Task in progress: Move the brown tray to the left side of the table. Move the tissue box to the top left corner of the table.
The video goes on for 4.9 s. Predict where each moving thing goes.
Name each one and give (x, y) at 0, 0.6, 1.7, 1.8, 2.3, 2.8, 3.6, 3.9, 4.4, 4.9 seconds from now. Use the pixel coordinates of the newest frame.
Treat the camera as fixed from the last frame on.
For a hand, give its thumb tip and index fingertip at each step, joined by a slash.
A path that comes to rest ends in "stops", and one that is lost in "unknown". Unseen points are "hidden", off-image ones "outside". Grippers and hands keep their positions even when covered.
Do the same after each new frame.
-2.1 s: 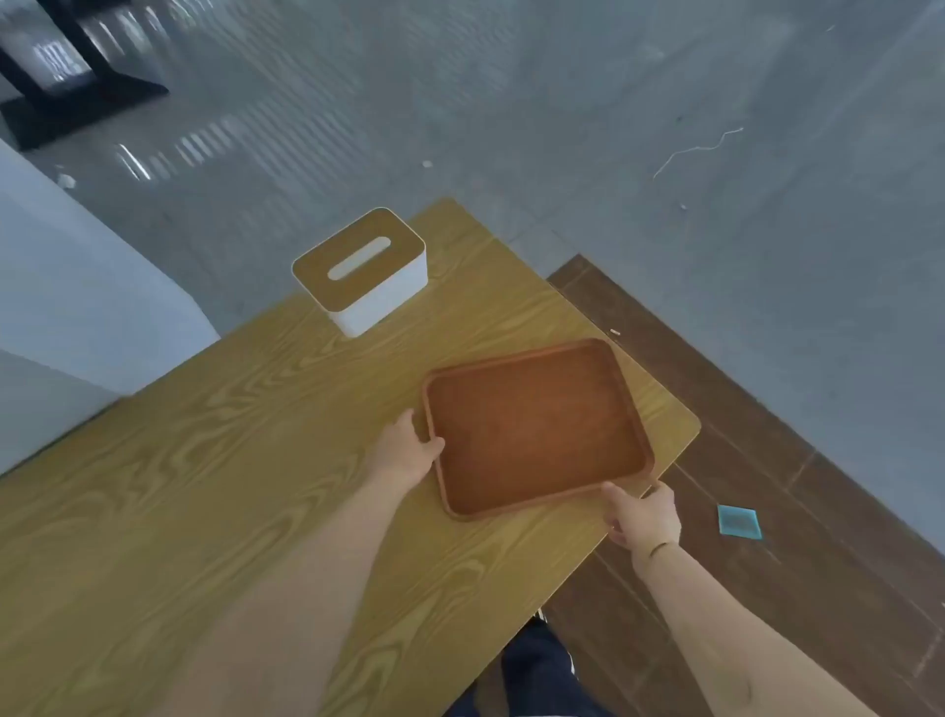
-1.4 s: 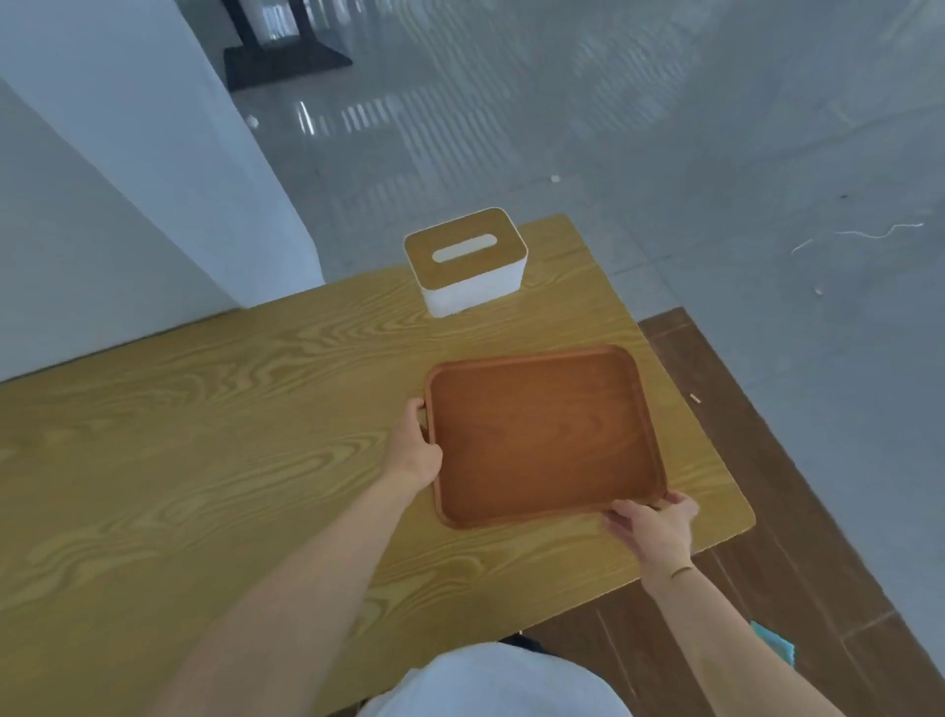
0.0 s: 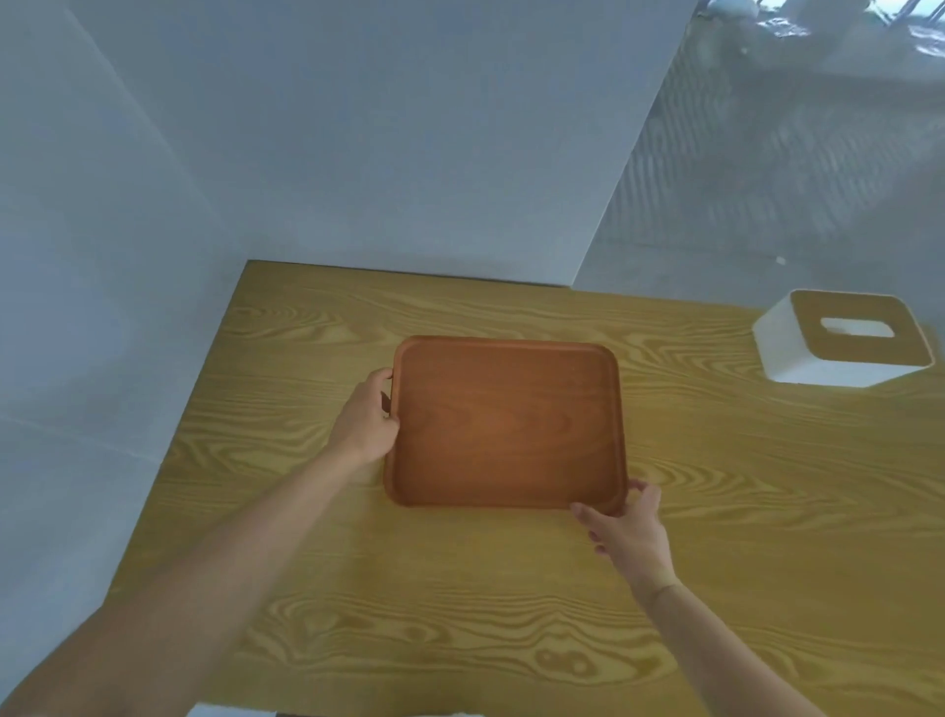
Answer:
brown rectangular tray: (506, 421) (497, 354) (499, 336) stops
white tissue box with wooden lid: (845, 339) (845, 339) (845, 339) (845, 339) (845, 339) (845, 339) (845, 339) (845, 339) (843, 338) (832, 353)
left hand: (392, 412)/(389, 367) (398, 345)/(404, 322) (420, 391)/(383, 344) (413, 401)/(376, 360) (449, 491)/(439, 463) (832, 573)/(806, 514) outside/(921, 400) (885, 372)/(849, 312) (850, 366)/(833, 275) (827, 388)/(828, 299)
right hand: (573, 501)/(623, 477) (561, 424)/(595, 404) (567, 410)/(607, 364) (570, 426)/(612, 383) (619, 542)/(621, 516) outside outside outside (891, 381)/(900, 284) (889, 387)/(878, 295)

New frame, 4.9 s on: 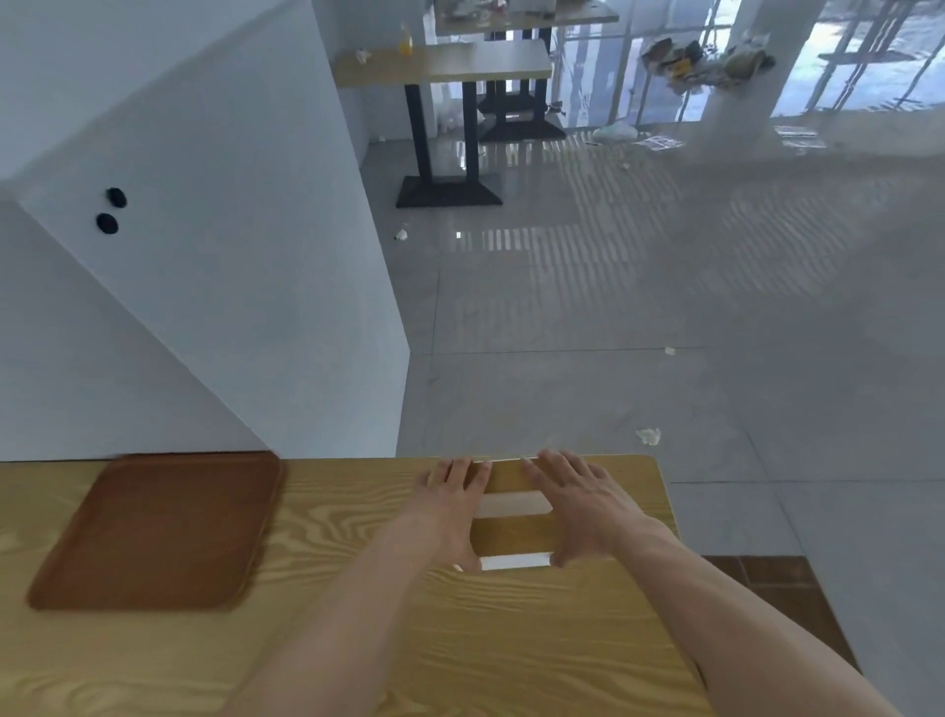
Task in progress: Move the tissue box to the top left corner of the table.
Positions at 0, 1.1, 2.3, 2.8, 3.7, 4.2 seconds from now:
white tissue box with wooden lid: (514, 512) outside outside outside outside outside
left hand: (478, 564)/(486, 456) outside outside outside outside outside
right hand: (550, 556)/(526, 449) outside outside outside outside outside

